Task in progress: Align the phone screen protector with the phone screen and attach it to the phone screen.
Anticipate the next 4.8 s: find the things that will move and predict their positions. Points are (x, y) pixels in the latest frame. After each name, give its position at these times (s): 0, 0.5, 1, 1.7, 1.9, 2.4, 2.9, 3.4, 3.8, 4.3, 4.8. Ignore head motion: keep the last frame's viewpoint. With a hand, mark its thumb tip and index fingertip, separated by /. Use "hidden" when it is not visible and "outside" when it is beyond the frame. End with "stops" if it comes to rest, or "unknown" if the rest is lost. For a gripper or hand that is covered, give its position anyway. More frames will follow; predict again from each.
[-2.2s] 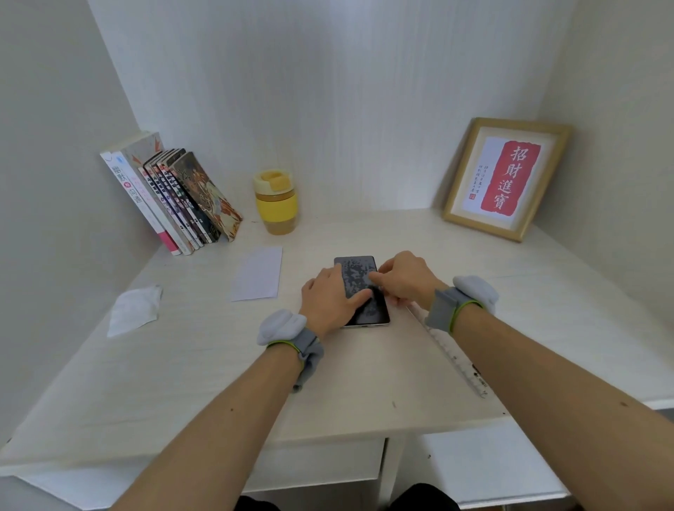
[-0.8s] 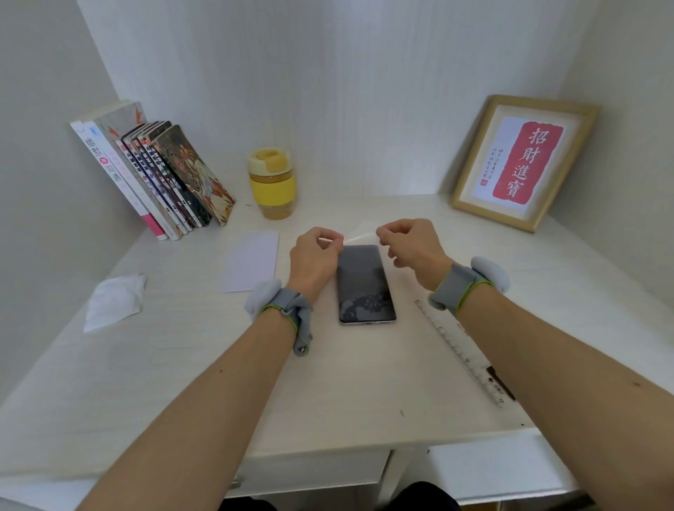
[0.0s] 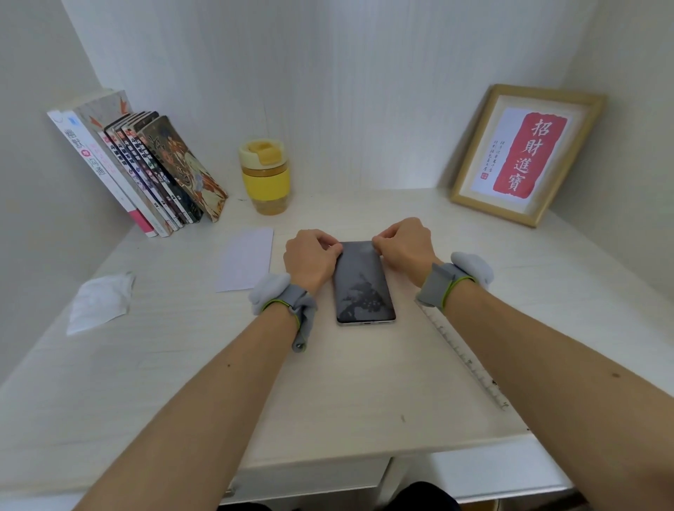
left hand: (339, 242)/(339, 241) (340, 240)/(333, 237) (341, 243)/(331, 237) (366, 304)/(357, 278) (367, 321)/(360, 283) (363, 319)/(362, 296) (362, 317)/(363, 302) (366, 318)/(362, 301) (362, 318)/(363, 295) (362, 311)/(362, 295) (366, 308)/(358, 301)
right hand: (377, 238)/(373, 243) (380, 238)/(378, 241) (379, 237)/(375, 240) (380, 280)/(368, 278) (388, 297)/(369, 286) (377, 320)/(364, 294) (379, 320)/(364, 292) (382, 323)/(363, 293) (379, 324)/(365, 294) (385, 322)/(365, 295) (375, 314)/(364, 298)

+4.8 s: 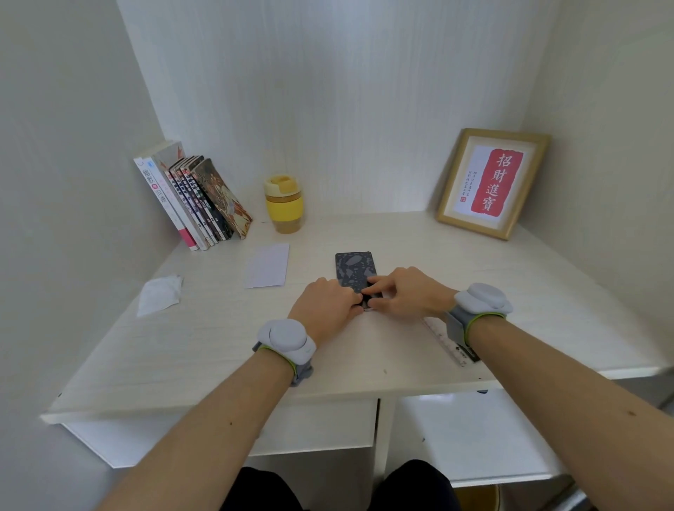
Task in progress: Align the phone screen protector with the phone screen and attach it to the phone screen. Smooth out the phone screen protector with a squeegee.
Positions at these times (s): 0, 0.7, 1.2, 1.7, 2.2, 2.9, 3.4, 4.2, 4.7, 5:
clear plastic ruler: (442, 330) (442, 330) (442, 330) (442, 330) (442, 330) (442, 330) (442, 330) (437, 322) (419, 281) (392, 279)
left hand: (361, 296)/(355, 294) (366, 290)/(349, 259) (367, 295)/(349, 267) (366, 286)/(360, 274) (386, 293)/(369, 283) (346, 279)/(340, 283) (344, 279)/(340, 282) (345, 280)/(335, 277) (356, 294)/(340, 283) (368, 298)/(340, 284)
right hand: (367, 301)/(360, 291) (371, 278)/(372, 260) (369, 278)/(365, 262) (401, 279)/(419, 281) (398, 283)/(413, 281) (371, 277)/(377, 279) (370, 274)/(374, 266) (409, 306)/(439, 296) (424, 274)/(424, 282) (386, 270)/(384, 264)

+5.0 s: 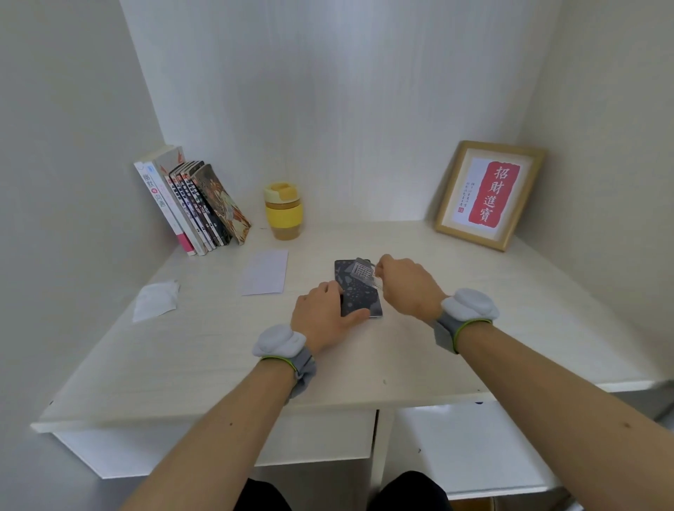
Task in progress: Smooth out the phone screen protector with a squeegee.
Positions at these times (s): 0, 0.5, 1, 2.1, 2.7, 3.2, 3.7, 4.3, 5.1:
clear plastic ruler: (392, 288) (381, 291) (385, 265) (368, 262) (374, 269) (366, 261) (366, 262) (378, 270) (369, 269)
left hand: (367, 307)/(339, 292) (370, 308)/(340, 291) (359, 288)/(337, 277) (365, 289)/(334, 264) (364, 290)/(344, 284) (368, 290)/(345, 284) (365, 290)/(345, 287) (361, 290)/(345, 287) (361, 296)/(344, 296)
right hand: (386, 278)/(383, 273) (361, 285)/(363, 292) (378, 268)/(369, 260) (361, 265)/(356, 269) (371, 272)/(364, 275) (360, 265)/(356, 268) (361, 265)/(356, 270) (372, 273)/(361, 276) (361, 274)/(355, 277)

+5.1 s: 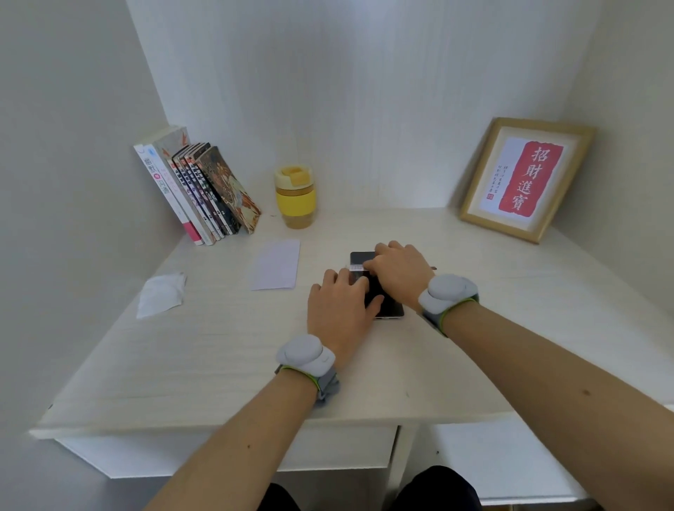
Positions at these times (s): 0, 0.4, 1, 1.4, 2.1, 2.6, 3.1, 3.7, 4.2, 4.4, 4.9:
clear plastic ruler: (391, 269) (395, 283) (389, 267) (398, 262) (412, 255) (394, 262) (408, 244) (391, 266) (398, 266) (399, 277) (408, 274)
left hand: (380, 294)/(360, 294) (362, 303)/(357, 312) (367, 294)/(359, 304) (369, 288)/(362, 296) (369, 285)/(370, 279) (368, 286)/(370, 282) (359, 279)/(367, 273) (333, 275)/(350, 246) (332, 281)/(356, 258) (331, 284)/(355, 260) (355, 272)/(344, 253)
right hand: (379, 269)/(372, 272) (378, 281)/(368, 278) (375, 268)/(368, 269) (383, 259)/(378, 262) (406, 252)/(389, 245) (381, 259)/(376, 260) (408, 248)/(393, 241) (386, 263)/(367, 261) (393, 265)/(380, 270) (389, 275)/(380, 280) (392, 270)/(386, 272)

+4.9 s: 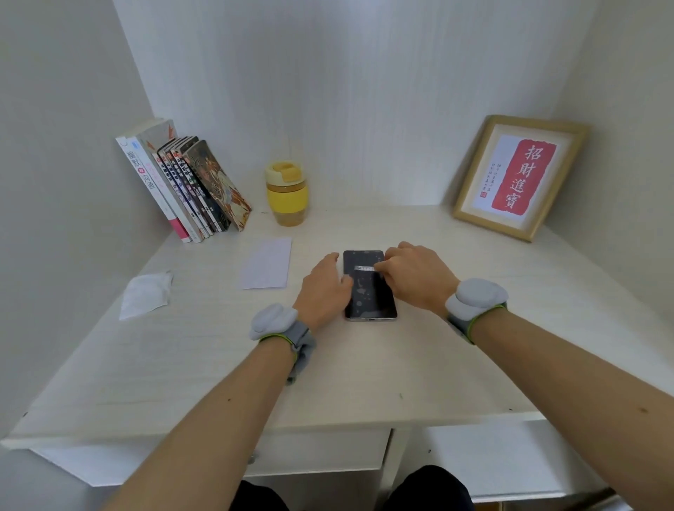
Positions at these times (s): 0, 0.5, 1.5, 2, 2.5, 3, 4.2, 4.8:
clear plastic ruler: (402, 273) (397, 257) (391, 258) (390, 261) (393, 261) (406, 258) (407, 274) (407, 279)
left hand: (348, 271)/(337, 252) (366, 276)/(350, 258) (367, 276)/(346, 267) (367, 276)/(345, 268) (367, 276)/(345, 269) (368, 276)/(345, 267) (377, 285)/(350, 263) (378, 285)/(350, 262)
right hand: (386, 269)/(380, 271) (383, 253)/(377, 255) (376, 253)/(370, 253) (376, 257)/(372, 256) (381, 258)/(376, 259) (397, 255)/(389, 255) (394, 268)/(385, 268) (397, 274)/(382, 275)

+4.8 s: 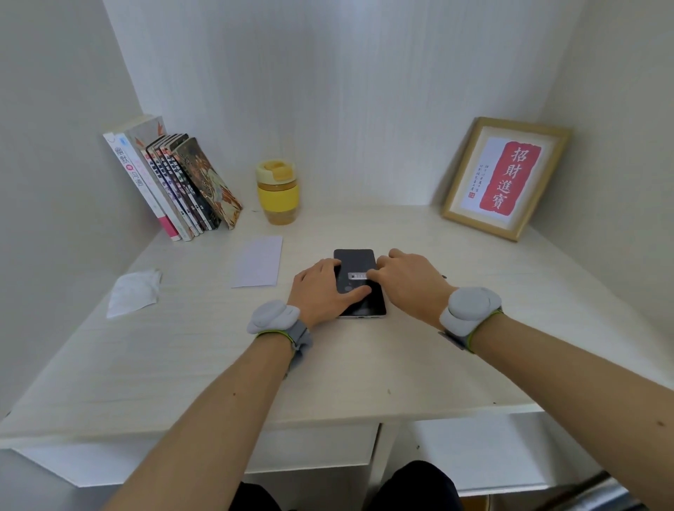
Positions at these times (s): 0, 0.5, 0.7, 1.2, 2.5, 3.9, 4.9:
clear plastic ruler: (396, 277) (393, 278) (392, 280) (391, 284) (384, 284) (392, 275) (390, 295)
left hand: (368, 283)/(341, 261) (373, 291)/(341, 262) (374, 292)/(340, 260) (375, 293)/(342, 263) (372, 295)/(339, 258) (375, 295)/(342, 262) (377, 307)/(348, 273)
right hand: (386, 272)/(372, 274) (382, 275)/(370, 276) (381, 275)/(370, 277) (377, 277)/(368, 283) (369, 277)/(359, 282) (378, 270)/(371, 273) (374, 286)/(363, 291)

